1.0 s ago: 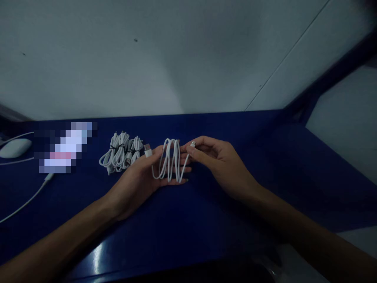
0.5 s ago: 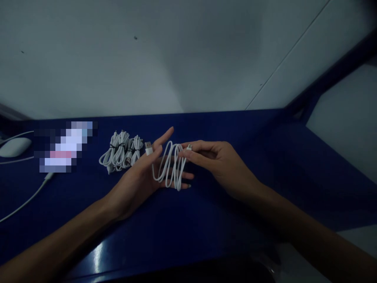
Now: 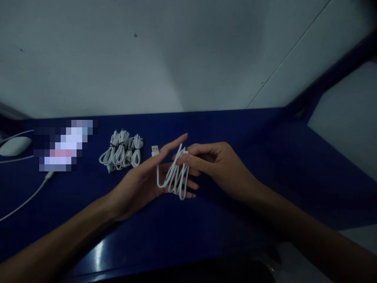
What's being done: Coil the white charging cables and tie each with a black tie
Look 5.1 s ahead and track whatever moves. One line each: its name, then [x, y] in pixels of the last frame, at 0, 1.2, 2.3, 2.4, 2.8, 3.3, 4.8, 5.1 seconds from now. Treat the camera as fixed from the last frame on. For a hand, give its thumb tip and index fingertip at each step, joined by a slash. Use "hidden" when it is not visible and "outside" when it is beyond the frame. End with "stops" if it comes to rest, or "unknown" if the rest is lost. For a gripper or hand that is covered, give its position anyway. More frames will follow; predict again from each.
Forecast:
white USB charging cable: [176, 173] [184, 172] [188, 173] [187, 174] [185, 174] [183, 171] [190, 179] [190, 180]
left hand: [169, 148]/[188, 137] [168, 150]/[193, 146] [171, 152]/[195, 147] [169, 150]/[194, 146] [172, 152]/[191, 146] [173, 151]/[190, 145] [178, 158]/[200, 163] [178, 157]/[201, 165]
right hand: [178, 158]/[176, 166] [180, 158]/[195, 165] [177, 158]/[194, 168] [177, 160]/[193, 168] [177, 164]/[187, 165] [175, 166]/[181, 164] [175, 162]/[190, 168] [174, 163]/[191, 168]

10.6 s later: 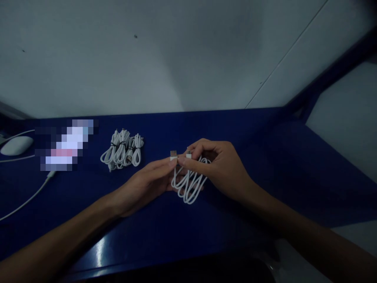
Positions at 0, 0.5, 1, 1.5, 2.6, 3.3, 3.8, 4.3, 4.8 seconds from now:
white USB charging cable: [190, 180] [190, 180] [190, 180] [190, 180] [182, 157] [177, 149] [180, 151] [182, 155] [184, 154]
left hand: [178, 158]/[200, 163] [177, 158]/[200, 164] [178, 158]/[201, 163] [178, 158]/[200, 161] [161, 139]/[182, 133] [149, 132]/[168, 125] [157, 136]/[164, 123] [162, 143]/[173, 144] [173, 155]/[175, 152]
right hand: [176, 161]/[195, 168] [177, 161]/[193, 168] [177, 159]/[193, 168] [177, 158]/[193, 168] [190, 136]/[194, 150] [190, 140]/[188, 145] [194, 135]/[186, 142] [192, 137]/[185, 147] [195, 135]/[187, 144]

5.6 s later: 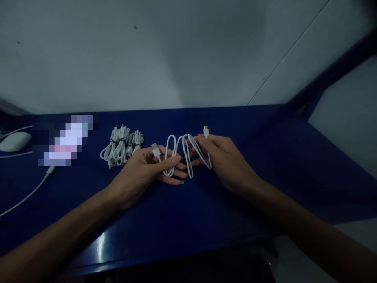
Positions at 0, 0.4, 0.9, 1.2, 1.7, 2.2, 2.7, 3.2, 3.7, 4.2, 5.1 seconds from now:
white USB charging cable: [183, 154] [183, 151] [181, 147] [181, 147] [182, 148] [182, 148] [180, 148] [181, 149] [179, 148] [178, 149] [183, 144]
left hand: [183, 157]/[181, 161] [177, 148]/[185, 152] [168, 145]/[181, 141] [167, 144]/[181, 141] [167, 144]/[181, 142] [166, 142]/[180, 139] [165, 141]/[175, 134] [165, 146]/[178, 138] [163, 144]/[176, 135] [161, 141]/[175, 134] [162, 144]/[174, 139]
right hand: [191, 134]/[187, 149] [193, 132]/[185, 143] [202, 124]/[190, 119] [198, 128]/[184, 137] [202, 128]/[189, 134] [200, 129]/[189, 134] [199, 128]/[187, 132] [198, 128]/[187, 131] [198, 130]/[185, 135] [195, 134]/[183, 139] [206, 126]/[193, 127]

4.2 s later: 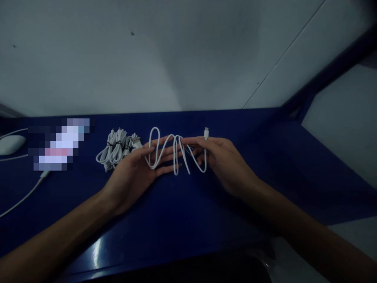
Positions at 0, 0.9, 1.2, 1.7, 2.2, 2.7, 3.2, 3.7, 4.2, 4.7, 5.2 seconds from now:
white USB charging cable: [176, 152] [180, 147] [178, 150] [177, 149] [175, 149] [176, 150] [175, 160] [174, 165] [178, 185] [169, 189] [174, 180]
left hand: [158, 144]/[173, 137] [160, 147]/[172, 141] [162, 148]/[175, 142] [159, 146]/[175, 140] [156, 144]/[171, 135] [155, 142]/[172, 135] [165, 150]/[183, 147] [167, 158]/[185, 155] [173, 175]/[196, 182] [174, 176]/[163, 193] [172, 162]/[183, 188]
right hand: [192, 137]/[181, 141] [203, 129]/[190, 130] [201, 132]/[188, 136] [198, 134]/[185, 137] [193, 139]/[185, 135] [199, 135]/[190, 136] [193, 135]/[184, 141] [187, 143]/[177, 146] [185, 158]/[173, 150] [170, 183]/[162, 175] [175, 166]/[179, 178]

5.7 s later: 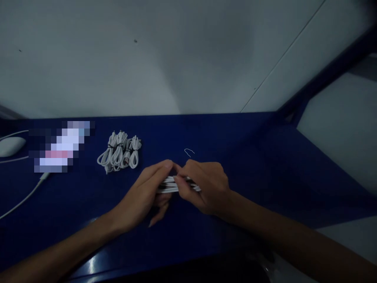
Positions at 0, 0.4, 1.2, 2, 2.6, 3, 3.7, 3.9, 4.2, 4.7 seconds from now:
white USB charging cable: [176, 185] [183, 171] [188, 174] [188, 185] [187, 188] [188, 181] [186, 180] [171, 160] [166, 155] [165, 153]
thin wire twist tie: [189, 152] [189, 152] [189, 152] [189, 152] [189, 152] [189, 152] [189, 152] [189, 152] [189, 152] [185, 144]
left hand: [176, 161]/[172, 185] [189, 177]/[187, 184] [187, 178]/[182, 199] [189, 180]/[184, 204] [187, 175]/[186, 208] [187, 175]/[181, 200] [188, 178]/[183, 199] [176, 160]/[167, 179] [170, 156]/[165, 176] [167, 154]/[159, 175]
right hand: [175, 177]/[180, 188] [185, 153]/[191, 170] [186, 157]/[198, 178] [184, 163]/[197, 188] [191, 163]/[200, 189] [184, 164]/[196, 184] [182, 164]/[192, 177] [203, 134]/[200, 144] [187, 156]/[192, 155] [186, 147]/[186, 150]

